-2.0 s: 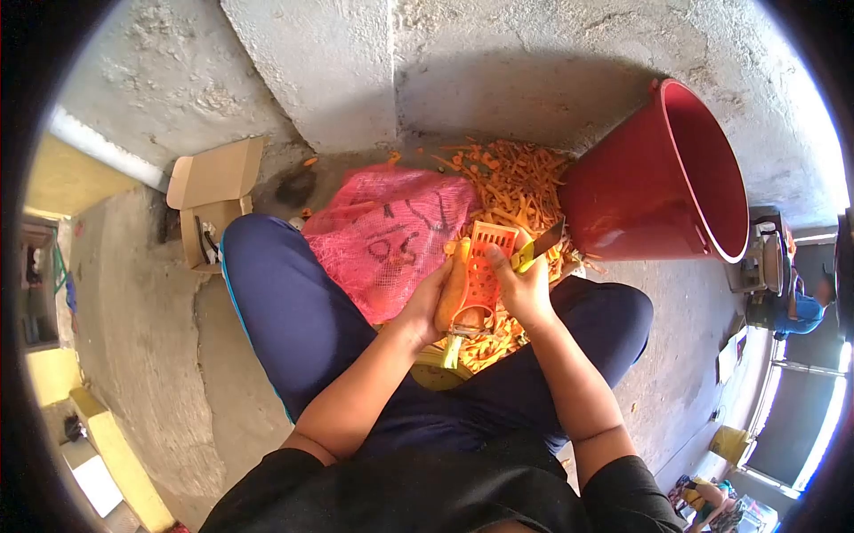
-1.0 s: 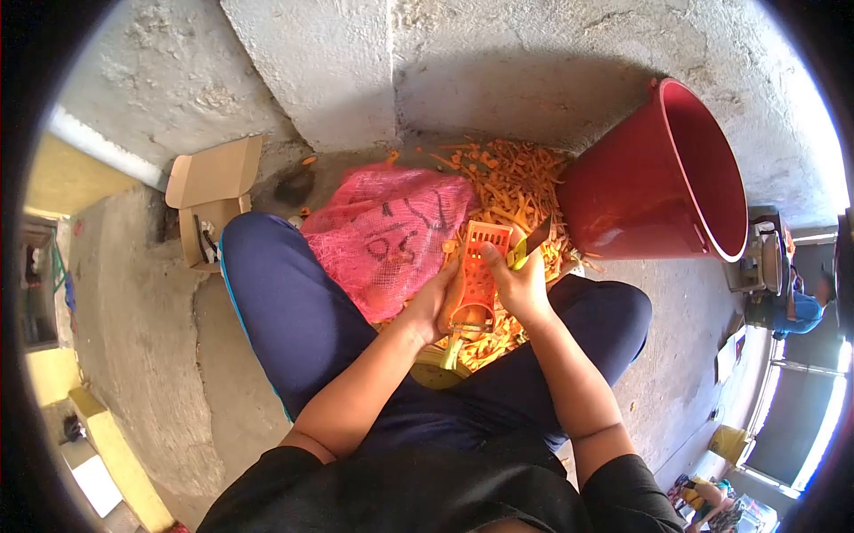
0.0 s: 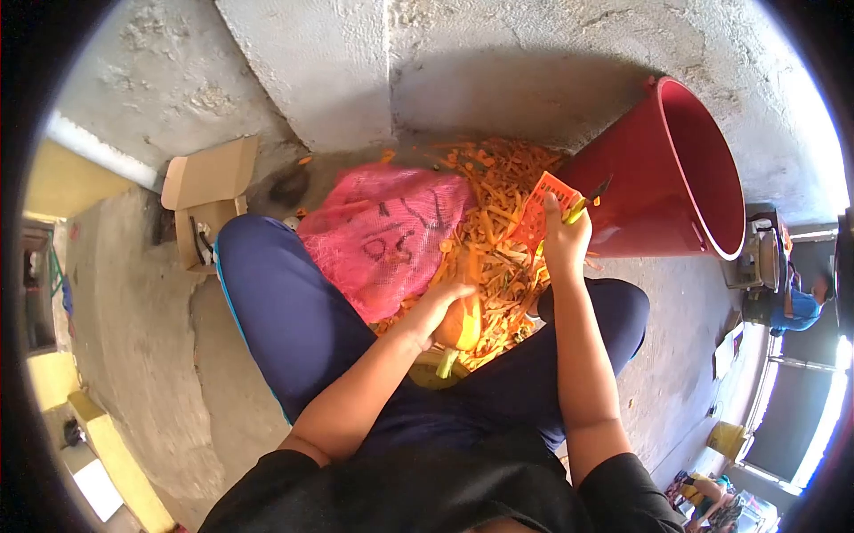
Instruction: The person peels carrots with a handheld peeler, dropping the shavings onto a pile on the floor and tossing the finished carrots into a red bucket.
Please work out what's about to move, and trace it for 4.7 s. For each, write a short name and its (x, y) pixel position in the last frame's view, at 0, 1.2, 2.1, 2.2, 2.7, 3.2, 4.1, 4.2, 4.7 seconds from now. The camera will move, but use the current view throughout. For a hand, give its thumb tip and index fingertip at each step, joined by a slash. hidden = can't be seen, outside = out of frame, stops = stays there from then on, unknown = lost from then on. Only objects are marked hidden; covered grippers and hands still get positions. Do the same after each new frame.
orange plastic grater-peeler: (538, 213) (478, 258) (476, 269) (482, 261) (496, 258) (488, 249) (517, 232) (511, 237) (475, 269)
knife with yellow-green handle: (582, 204) (515, 235) (520, 246) (523, 245) (551, 240) (531, 237) (560, 219) (556, 222) (520, 245)
left hand: (469, 284)/(476, 287) (457, 260)/(484, 272) (453, 264)/(479, 268) (456, 268)/(482, 275) (452, 267)/(479, 275) (456, 273)/(478, 283) (456, 274)/(467, 276) (451, 272)/(468, 280) (446, 261)/(475, 266)
right hand: (549, 196)/(551, 194) (487, 232)/(490, 229) (484, 243)/(484, 240) (496, 234)/(499, 233) (502, 237)/(501, 233) (503, 227)/(503, 226) (528, 211)/(526, 213) (519, 217)/(517, 220) (484, 243)/(481, 239)

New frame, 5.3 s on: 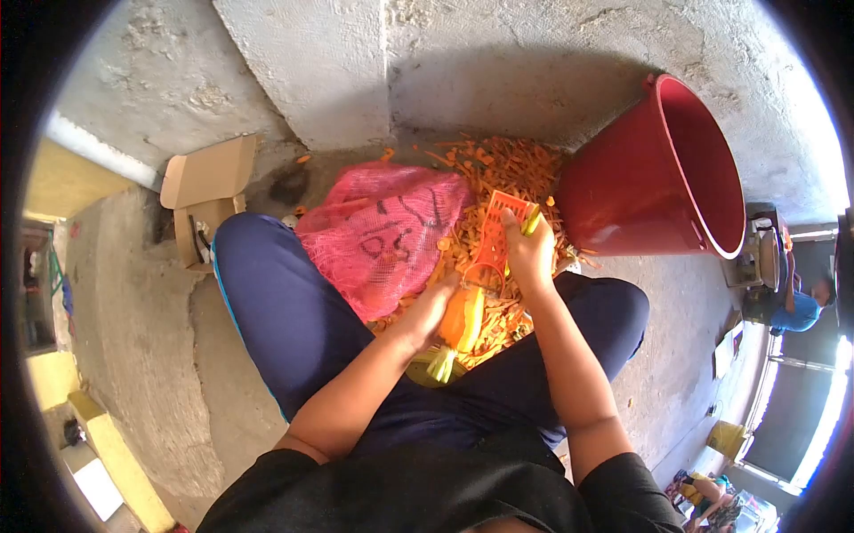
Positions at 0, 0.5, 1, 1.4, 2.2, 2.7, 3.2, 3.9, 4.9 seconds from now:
large carrot: (463, 312) (467, 310) (452, 278) (455, 287) (463, 316) (457, 314) (440, 293) (449, 276) (457, 289)
orange plastic grater-peeler: (498, 236) (533, 204) (513, 263) (506, 318) (473, 339) (503, 319) (509, 341) (492, 330) (496, 332)
knife with yellow-green handle: (534, 220) (569, 194) (520, 231) (491, 278) (487, 272) (526, 264) (489, 293) (479, 285) (477, 286)
left hand: (451, 267)/(475, 280) (460, 281)/(480, 289) (465, 299)/(451, 272) (461, 308)/(452, 283) (478, 320)/(473, 286) (469, 337)/(470, 296) (458, 313)/(453, 264) (465, 302)/(459, 261) (468, 312)/(465, 276)
right hand: (506, 215)/(505, 215) (547, 184)/(550, 190) (511, 245)/(514, 237) (489, 294)/(492, 285) (466, 294)/(448, 295) (502, 282)/(487, 281) (482, 316)/(491, 308) (482, 303)/(487, 296) (482, 301)/(483, 299)

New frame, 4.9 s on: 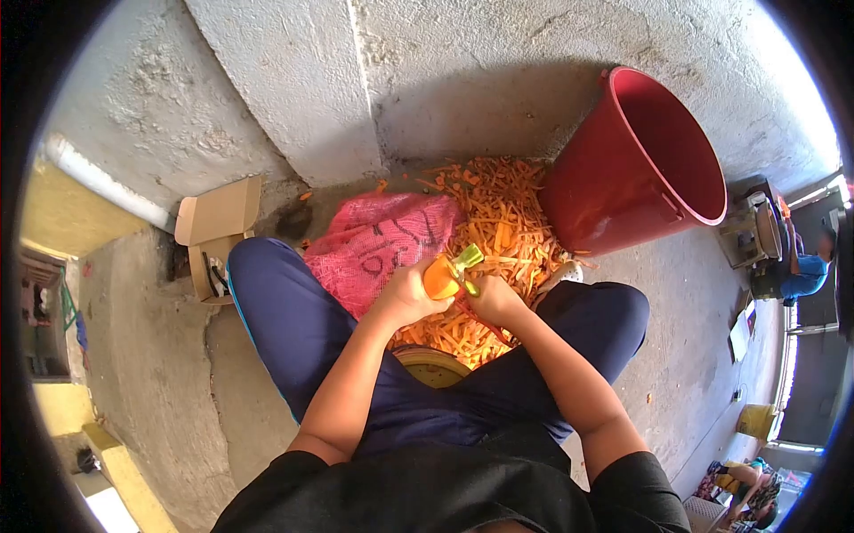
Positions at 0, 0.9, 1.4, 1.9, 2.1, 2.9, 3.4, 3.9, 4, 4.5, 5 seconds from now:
large carrot: (442, 278) (447, 285) (448, 273) (435, 260) (432, 271) (468, 287) (472, 303) (468, 298) (467, 295) (471, 303) (479, 309)
orange plastic grater-peeler: (488, 324) (494, 318) (490, 310) (492, 313) (487, 270) (490, 235) (488, 240) (483, 243) (483, 242) (490, 232) (505, 231)
knife with yellow-green handle: (466, 282) (470, 280) (473, 274) (465, 269) (504, 236) (521, 217) (520, 217) (513, 219) (512, 220) (521, 215) (531, 210)
left hand: (454, 298)/(447, 267) (454, 307)/(450, 273) (462, 295)/(452, 254) (454, 272)/(440, 244) (447, 261)/(441, 250) (483, 315)/(483, 291) (481, 327)/(485, 292) (477, 322)/(480, 290) (475, 318)/(476, 288) (480, 323)/(479, 286) (485, 333)/(487, 287)
right hand: (471, 295)/(472, 295) (469, 292)/(472, 289) (467, 283)/(471, 283) (468, 278)/(473, 277) (490, 241)/(487, 255) (511, 211)/(513, 220) (499, 214)/(494, 222) (492, 219)/(492, 227) (493, 220)/(494, 229) (502, 212)/(499, 222) (517, 211)/(521, 221)

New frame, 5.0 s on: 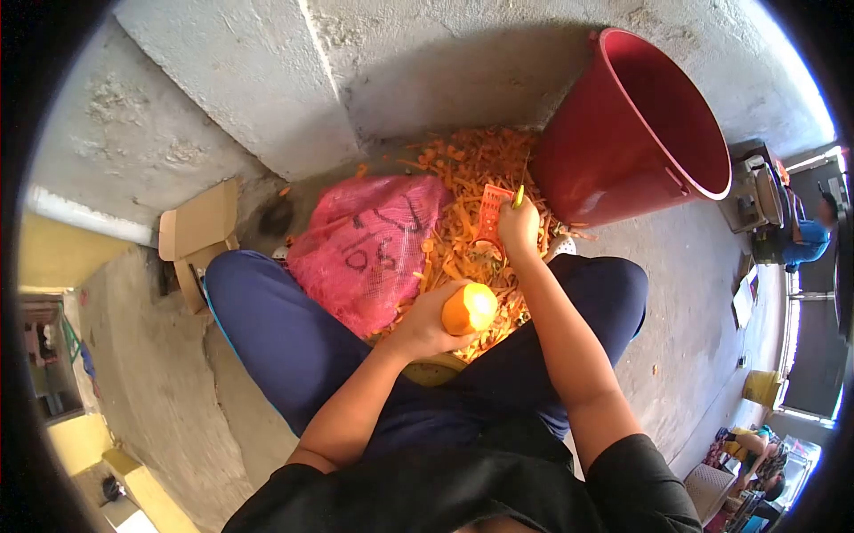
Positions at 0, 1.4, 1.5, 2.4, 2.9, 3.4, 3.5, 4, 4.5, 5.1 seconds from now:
large carrot: (468, 309) (658, 123) hidden hidden hidden hidden hidden hidden hidden hidden
orange plastic grater-peeler: (492, 217) (539, 238) (554, 228) (507, 172) (501, 169) (498, 169) (497, 171) (492, 172) stops
knife with yellow-green handle: (520, 192) (553, 206) (571, 194) (513, 146) (503, 142) (502, 143) (500, 144) (497, 146) (492, 147) (488, 150)
left hand: (475, 340)/(474, 288) (486, 149)/(477, 165) (367, 211)/(356, 214) (390, 282)/(390, 282) (408, 297)/(404, 296) (390, 312)/(386, 309) (386, 315)/(381, 310) (338, 227)/(342, 231) (346, 258)/(341, 263) (367, 304)/(363, 296)
right hand: (504, 195)/(509, 205) (542, 218)/(544, 222) (554, 204)/(560, 209) (503, 151)/(511, 153) (497, 150)/(505, 153) (492, 150)/(502, 152) (492, 151)/(501, 153) (486, 151)/(493, 151) (484, 154)/(491, 154) (479, 156)/(486, 156)

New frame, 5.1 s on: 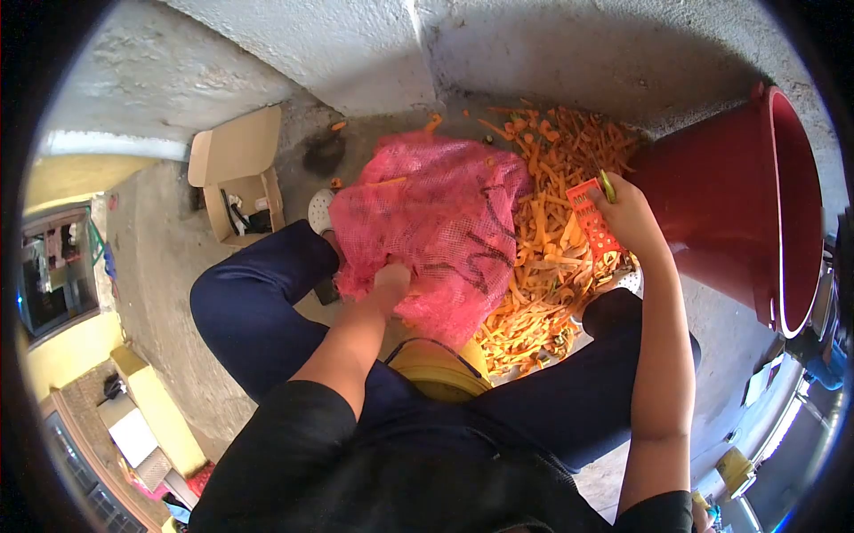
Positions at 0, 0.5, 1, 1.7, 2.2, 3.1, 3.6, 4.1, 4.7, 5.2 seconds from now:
large carrot: hidden hidden (374, 283) (441, 396) (488, 402) (478, 393) (482, 392) (479, 380) (489, 405) (472, 394)
orange plastic grater-peeler: (594, 217) (598, 219) (613, 236) (599, 325) (515, 418) (604, 348) (506, 394) (537, 389) (623, 306) (497, 394)
knife with yellow-green handle: (606, 185) (611, 185) (626, 196) (649, 303) (586, 421) (672, 359) (578, 390) (617, 396) (674, 315) (568, 395)
left hand: (406, 284)/(404, 272) (408, 291)/(406, 284) (378, 312)/(355, 287) (413, 377)/(460, 368) (488, 367)/(527, 373) (476, 366)/(508, 370) (483, 351)/(518, 366) (479, 356)/(515, 361) (485, 378)/(513, 387) (481, 352)/(515, 360)
right hand: (593, 192)/(600, 190) (599, 196)/(606, 195) (616, 209)/(627, 208) (615, 297)/(606, 291) (536, 405)/(567, 383) (629, 336)/(634, 324) (528, 378)/(555, 361) (557, 379)/(577, 357) (652, 292)/(659, 290) (518, 380)/(544, 360)

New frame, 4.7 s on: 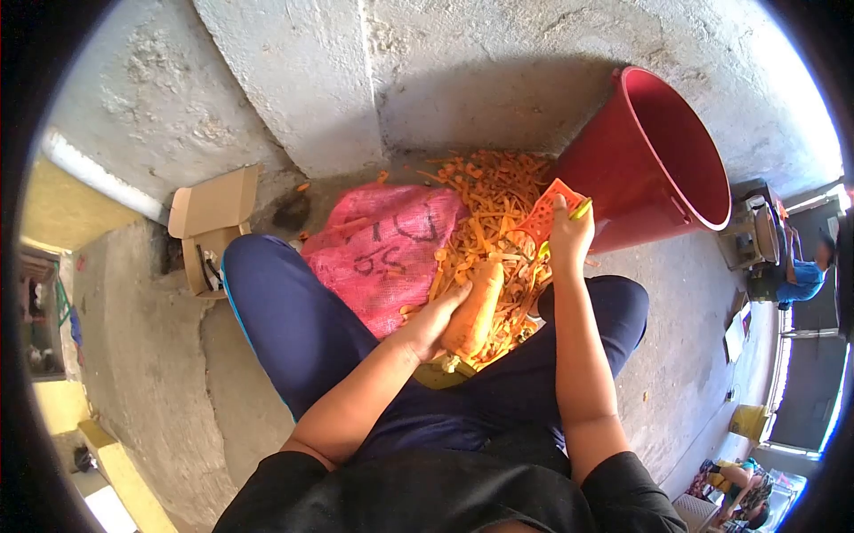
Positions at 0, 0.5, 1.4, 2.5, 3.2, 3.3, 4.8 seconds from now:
orange plastic grater-peeler: (544, 217) (476, 274) (475, 275) (548, 219) (543, 220) (546, 223) (539, 218)
knife with yellow-green handle: (582, 208) (525, 254) (519, 256) (588, 215) (579, 215) (592, 214) (576, 214)
left hand: (464, 278)/(488, 294) (456, 266)/(482, 274) (456, 273)/(480, 282) (462, 280)/(482, 297) stops
right hand: (558, 197)/(564, 198) (486, 249)/(498, 237) (485, 250)/(498, 236) (563, 201)/(571, 199) stops

